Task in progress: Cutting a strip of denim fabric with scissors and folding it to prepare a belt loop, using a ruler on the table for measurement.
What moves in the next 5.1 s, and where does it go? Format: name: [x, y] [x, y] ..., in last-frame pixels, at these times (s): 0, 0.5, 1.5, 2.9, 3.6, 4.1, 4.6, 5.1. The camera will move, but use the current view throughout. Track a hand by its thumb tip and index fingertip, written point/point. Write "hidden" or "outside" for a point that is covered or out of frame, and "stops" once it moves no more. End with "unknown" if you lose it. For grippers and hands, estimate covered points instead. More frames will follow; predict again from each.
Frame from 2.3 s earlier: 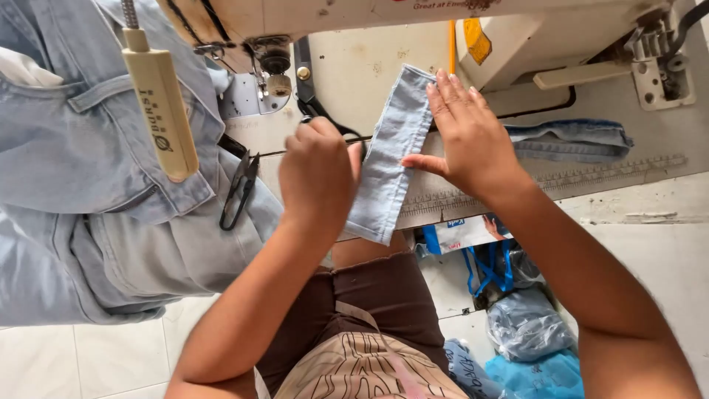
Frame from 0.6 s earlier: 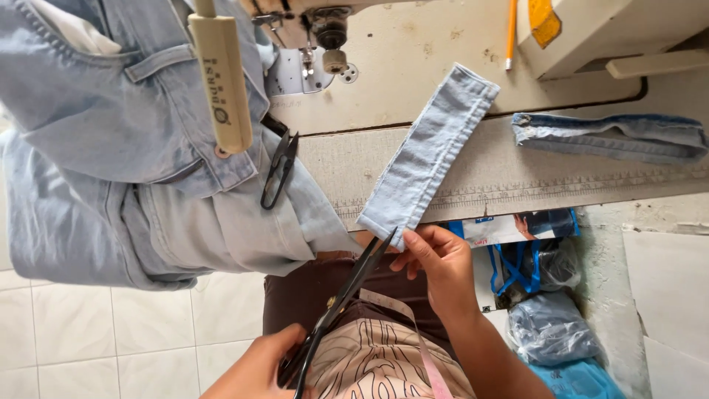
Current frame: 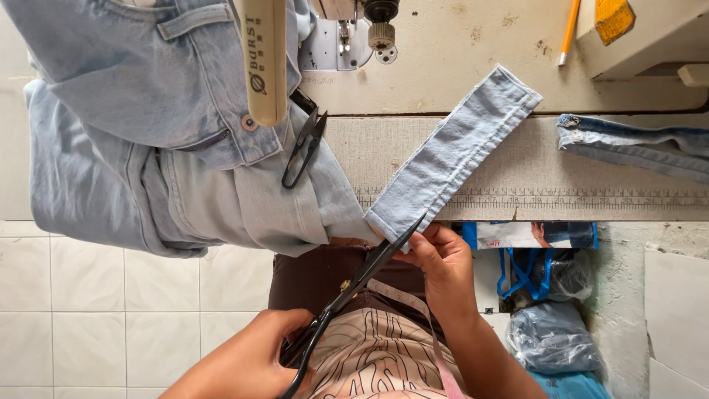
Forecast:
large black tailor's scissors: [345, 292] [345, 290] [337, 296] [346, 284] [341, 293] [353, 279] [349, 287] [358, 278]
light blue denim hem strip: [455, 157] [455, 160] [453, 163] [446, 179] [440, 187] [441, 194] [439, 190] [435, 199]
left hand: [309, 371]/[299, 360] [308, 368]/[303, 362] [292, 367]/[300, 367] [311, 349]/[312, 348] [310, 351]/[301, 359] [317, 342]/[316, 340] [304, 348]/[302, 347] [321, 337]/[312, 335]
right hand: [414, 235]/[405, 235] [410, 239]/[408, 239] [402, 245]/[401, 234] [410, 243]/[407, 238] [420, 235]/[413, 232] [416, 248]/[410, 243] [413, 242]/[408, 236] [424, 240]/[419, 235]

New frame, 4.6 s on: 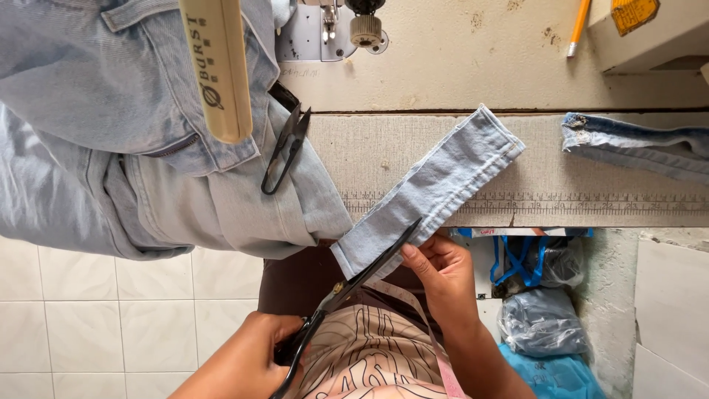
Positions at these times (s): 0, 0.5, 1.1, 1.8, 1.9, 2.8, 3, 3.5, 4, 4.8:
large black tailor's scissors: [337, 295] [346, 286] [336, 294] [350, 288] [351, 289] [359, 282] [360, 284] [370, 280] [370, 283] [376, 275]
light blue denim hem strip: [433, 191] [428, 200] [424, 205] [422, 206] [424, 208] [423, 216] [427, 216] [431, 222] stops
left hand: [290, 359]/[287, 360] [307, 350]/[297, 348] [298, 358]/[296, 365] [314, 350]/[322, 352] [318, 355]/[322, 359] [302, 341]/[327, 344] [313, 342]/[335, 339] [324, 341]/[316, 329] [320, 340]/[333, 343] [319, 331]/[327, 324]
right hand: [404, 249]/[400, 241] [416, 247]/[411, 239] [421, 241]/[418, 238] [420, 240]/[418, 237] [425, 241]/[422, 239] [442, 242]/[434, 237] [440, 249]/[443, 238] [441, 256]/[441, 251] [446, 255]/[447, 252] [457, 247]/[464, 233]

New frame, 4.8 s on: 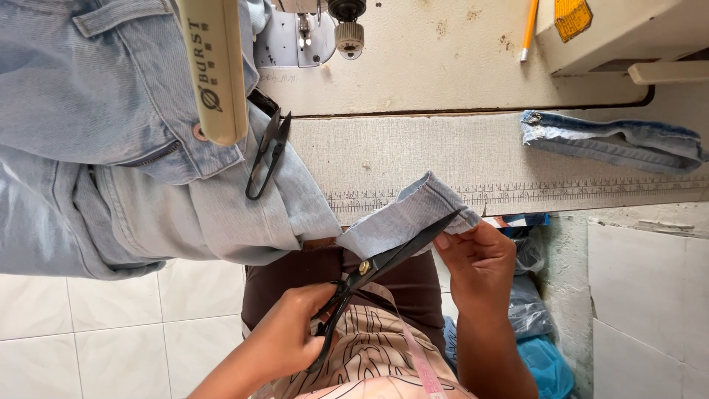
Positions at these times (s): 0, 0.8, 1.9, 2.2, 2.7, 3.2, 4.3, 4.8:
large black tailor's scissors: [362, 272] [368, 266] [380, 256] [381, 250] [387, 219] [424, 82] [436, 71] [436, 71]
light blue denim hem strip: [412, 218] [403, 221] [403, 217] [405, 210] [433, 211] [446, 206] [402, 231] [367, 233]
left hand: [310, 332]/[317, 323] [314, 330]/[328, 307] [349, 311]/[351, 308] [353, 307]/[344, 304] [363, 295]/[374, 291] [441, 153]/[380, 162] [383, 234]/[394, 211] [336, 222]/[355, 233]
right hand: [438, 238]/[443, 224] [442, 236]/[447, 223] [437, 226]/[439, 214] [438, 214]/[438, 199] [439, 209]/[438, 203] [473, 200]/[462, 180] [427, 225]/[431, 241] [418, 211]/[415, 194]

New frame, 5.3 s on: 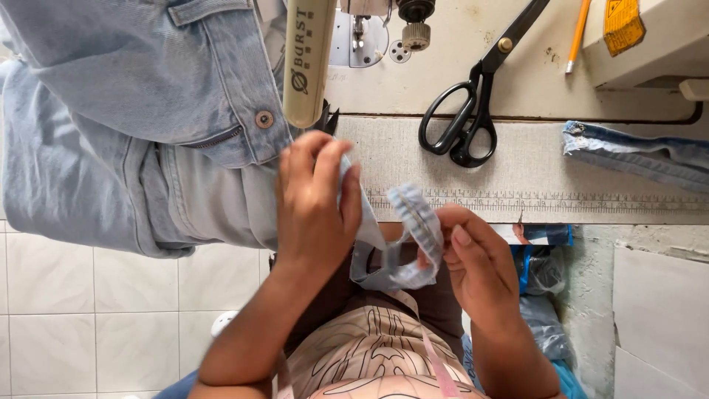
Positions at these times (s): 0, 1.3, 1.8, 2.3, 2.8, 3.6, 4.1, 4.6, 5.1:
light blue denim hem strip: [421, 227] [430, 201] [428, 210] [436, 212] [438, 207] [440, 204] [444, 210] [447, 205] [442, 211]
small black thread snips: [329, 124] [390, 231] [375, 214] [415, 237] [405, 237] [423, 229] [428, 223] [417, 230] [408, 231]
left hand: [353, 164]/[347, 142] [423, 232]/[415, 209] [403, 210]/[393, 190] [425, 236]/[416, 216] [428, 230]/[420, 212] [433, 224]/[427, 207] [428, 225]/[424, 217] [440, 225]/[430, 213] [432, 220]/[426, 216]
right hand: [456, 233]/[428, 225] [433, 225]/[441, 228] [424, 229]/[426, 220] [438, 232]/[449, 228] [439, 224]/[444, 230] [440, 223]/[454, 239] [438, 233]/[458, 246] [448, 231]/[457, 227] [440, 233]/[440, 228]

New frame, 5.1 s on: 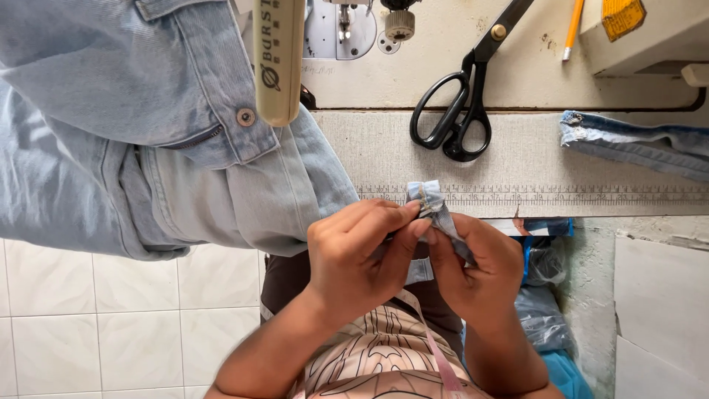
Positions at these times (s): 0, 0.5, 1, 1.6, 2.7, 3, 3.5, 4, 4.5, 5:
light blue denim hem strip: [433, 209] [437, 208] [446, 209] [435, 206] [447, 207] [447, 211] [444, 218] [442, 220] [427, 262] [428, 218]
small black thread snips: [399, 231] [422, 239] [408, 212] [424, 226] [422, 227] [428, 233] [421, 240] [409, 239] [406, 213] [374, 208]
left hand: [421, 219]/[415, 216] [412, 221]/[440, 205] [426, 224]/[411, 175] [425, 233]/[427, 205] [425, 233]/[425, 205] [432, 236]/[429, 208] [430, 243]/[418, 214] [429, 246]/[406, 219] [415, 218]/[400, 203] [412, 205]/[403, 181]
right hand: [432, 232]/[432, 226] [436, 234]/[432, 224] [447, 225]/[440, 219] [445, 221]/[442, 217] [445, 223]/[450, 204] [443, 230]/[448, 209] [442, 240]/[446, 215] [444, 239]/[452, 217] [407, 251]/[397, 236] [420, 245]/[412, 224]

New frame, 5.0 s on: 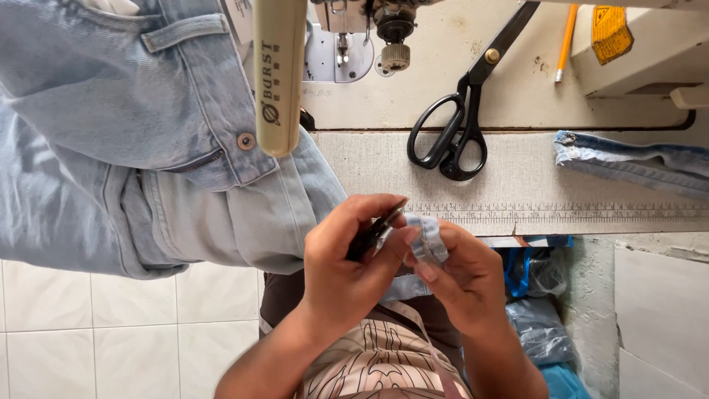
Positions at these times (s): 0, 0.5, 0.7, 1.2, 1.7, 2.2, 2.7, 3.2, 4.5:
light blue denim hem strip: [427, 239] [441, 237] [440, 239] [441, 242] [438, 244] [438, 245] [441, 246] [436, 245] [435, 244]
small black thread snips: [373, 232] [422, 256] [422, 256] [406, 265] [404, 266] [393, 270] [408, 273] [388, 239] [378, 247]
left hand: [411, 228]/[401, 205] [425, 266]/[413, 236] [423, 267]/[413, 236] [421, 272]/[416, 242] [420, 267]/[413, 238] [429, 268]/[423, 233] [396, 259]/[417, 233] [410, 241]/[390, 198] [418, 262]/[403, 213]
right hand: [420, 266]/[411, 244] [441, 255]/[435, 237] [439, 255]/[436, 240] [443, 258]/[436, 239] [439, 258]/[434, 239] [431, 267]/[425, 250] [436, 274]/[439, 238] [426, 255]/[422, 247] [430, 259]/[418, 253]

